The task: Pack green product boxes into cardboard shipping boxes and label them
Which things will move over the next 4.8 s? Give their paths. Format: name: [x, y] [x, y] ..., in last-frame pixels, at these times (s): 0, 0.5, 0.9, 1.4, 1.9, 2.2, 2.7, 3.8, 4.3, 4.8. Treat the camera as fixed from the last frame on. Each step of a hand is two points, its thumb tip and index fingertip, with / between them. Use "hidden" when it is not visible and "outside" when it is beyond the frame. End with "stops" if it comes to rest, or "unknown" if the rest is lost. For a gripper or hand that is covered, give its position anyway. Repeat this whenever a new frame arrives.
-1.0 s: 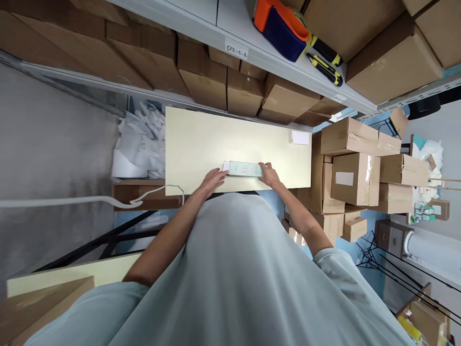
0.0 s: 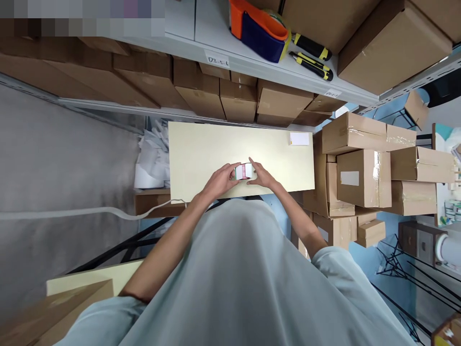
green and white product box: [244, 172] [245, 172] [241, 172] [241, 164] [235, 164] stops
orange and blue tape dispenser: [260, 32] [260, 32] [260, 32] [260, 32] [260, 32] [260, 32] [253, 21] [226, 148] [227, 159] [230, 163]
left hand: [239, 180]/[241, 165] [243, 180]/[242, 163] [240, 172]/[239, 162] [241, 166]/[239, 156] [246, 129]/[244, 123] [259, 72]/[259, 68] [227, 63]/[231, 59] [168, 156]/[166, 134] [156, 161]/[175, 152] [174, 164]/[186, 158]
right hand: [248, 183]/[247, 158] [247, 171]/[247, 159] [244, 171]/[244, 161] [243, 163]/[245, 154] [258, 142]/[256, 135] [277, 74]/[276, 60] [260, 44]/[264, 27] [210, 168]/[219, 154] [223, 179]/[227, 165] [229, 184]/[235, 169]

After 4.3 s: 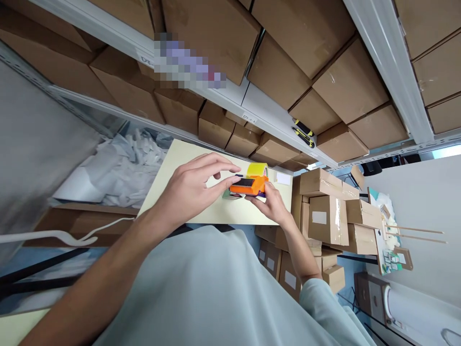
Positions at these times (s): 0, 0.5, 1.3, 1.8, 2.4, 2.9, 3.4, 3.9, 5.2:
orange and blue tape dispenser: [249, 184] [247, 188] [256, 202] [265, 207] [267, 204] [268, 212] [269, 211] [274, 186] [276, 114]
strip of clear tape: hidden hidden [224, 191] [224, 192] [232, 194] [230, 199] [229, 199] [258, 196] [244, 172]
left hand: [237, 176]/[239, 173] [234, 180]/[236, 178] [214, 179]/[210, 184] [207, 181]/[203, 184] [217, 185]/[212, 188] [215, 187]/[205, 192] [214, 188]/[203, 193] [250, 205]/[252, 209] [245, 185]/[254, 187]
right hand: [245, 197]/[246, 188] [244, 203]/[248, 193] [252, 210]/[264, 211] [262, 215]/[273, 215] [263, 211]/[276, 214] [265, 222]/[277, 221] [266, 220]/[278, 222] [268, 190]/[277, 196] [278, 122]/[280, 118]

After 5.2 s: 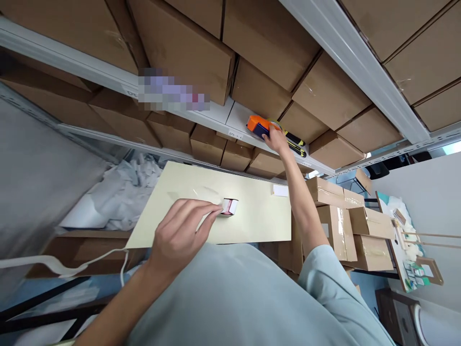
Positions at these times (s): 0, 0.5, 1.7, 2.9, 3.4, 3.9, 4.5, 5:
strip of clear tape: [213, 195] [221, 226] [241, 240] [230, 202] [227, 212] [225, 211] stops
left hand: [215, 209]/[223, 212] [229, 242]/[232, 250] [240, 256]/[240, 263] [215, 218]/[211, 224] [222, 219]/[220, 223] [223, 215]/[223, 217] stops
right hand: [264, 136]/[267, 131] [239, 161]/[237, 158] [243, 220]/[241, 225] unknown

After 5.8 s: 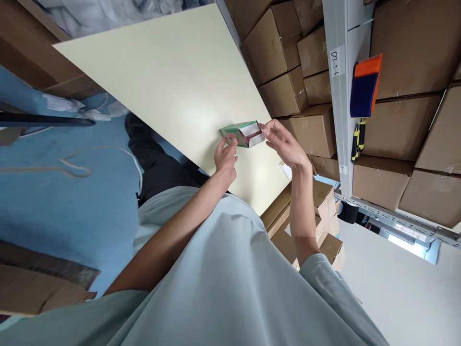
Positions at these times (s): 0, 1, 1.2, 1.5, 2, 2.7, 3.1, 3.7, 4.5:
green and white product box: [243, 134] [249, 138] [247, 135] [243, 139] [241, 147] [238, 147] [239, 146] [236, 144] [231, 142]
strip of clear tape: [249, 135] [255, 135] [253, 130] [250, 134] [251, 141] [249, 143] [250, 144] [247, 144] [244, 145]
left hand: [236, 137]/[228, 136] [256, 151]/[253, 134] [255, 149]/[252, 130] [248, 153]/[251, 136] [245, 149]/[247, 142] [240, 154]/[247, 138] [241, 152]/[247, 140] [237, 150]/[244, 137] [237, 150]/[239, 136]
right hand: [257, 126]/[266, 135] [264, 117]/[267, 135] [263, 116]/[264, 134] [262, 122]/[263, 139] [264, 134]/[263, 146] [266, 135]/[263, 149] [267, 134]/[263, 148] [265, 140]/[260, 151] [257, 146]/[249, 151]

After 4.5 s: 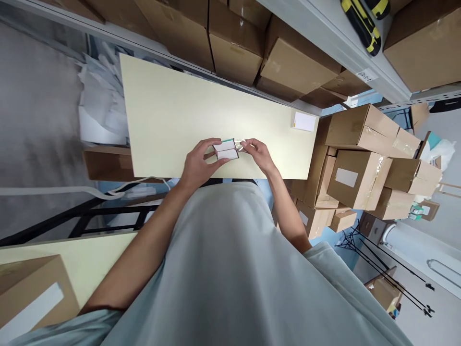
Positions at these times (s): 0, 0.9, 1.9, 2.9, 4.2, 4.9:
green and white product box: [225, 150] [231, 151] [229, 150] [228, 148] [233, 148] [234, 142]
left hand: [229, 158]/[222, 143] [230, 153]/[221, 138] [220, 139]/[223, 132] [221, 136]/[224, 137] [222, 142]/[221, 146] [236, 157]/[238, 142]
right hand: [239, 141]/[242, 146] [236, 142]/[237, 140] [237, 136]/[236, 127] [233, 155]/[233, 138] [233, 147]/[243, 129] [247, 148]/[243, 150]

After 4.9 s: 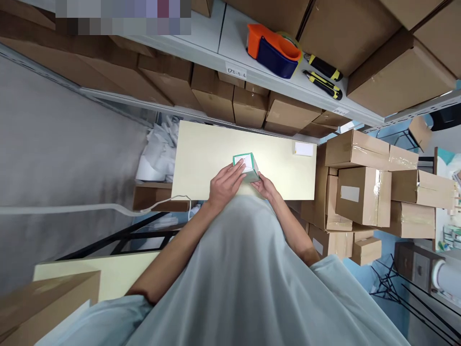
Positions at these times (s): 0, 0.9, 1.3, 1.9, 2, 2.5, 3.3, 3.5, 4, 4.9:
green and white product box: [246, 166] [235, 171] [230, 174] [224, 170] [221, 170] [205, 176] [170, 143] [156, 129] [126, 109] [209, 152]
left hand: [246, 175]/[248, 165] [223, 172]/[219, 157] [217, 174]/[224, 173] [207, 177]/[208, 171] [207, 173]/[207, 169] [193, 160]/[198, 155] [148, 149]/[160, 143] [140, 146]/[153, 138] [107, 138]/[120, 130] [167, 162]/[191, 155]
right hand: [257, 172]/[254, 173] [255, 169]/[255, 164] [231, 164]/[236, 150] [244, 158]/[242, 161] [241, 163]/[238, 166] [222, 174]/[213, 183] [184, 117]/[204, 146] [149, 90]/[183, 123] outside [231, 132]/[228, 137]

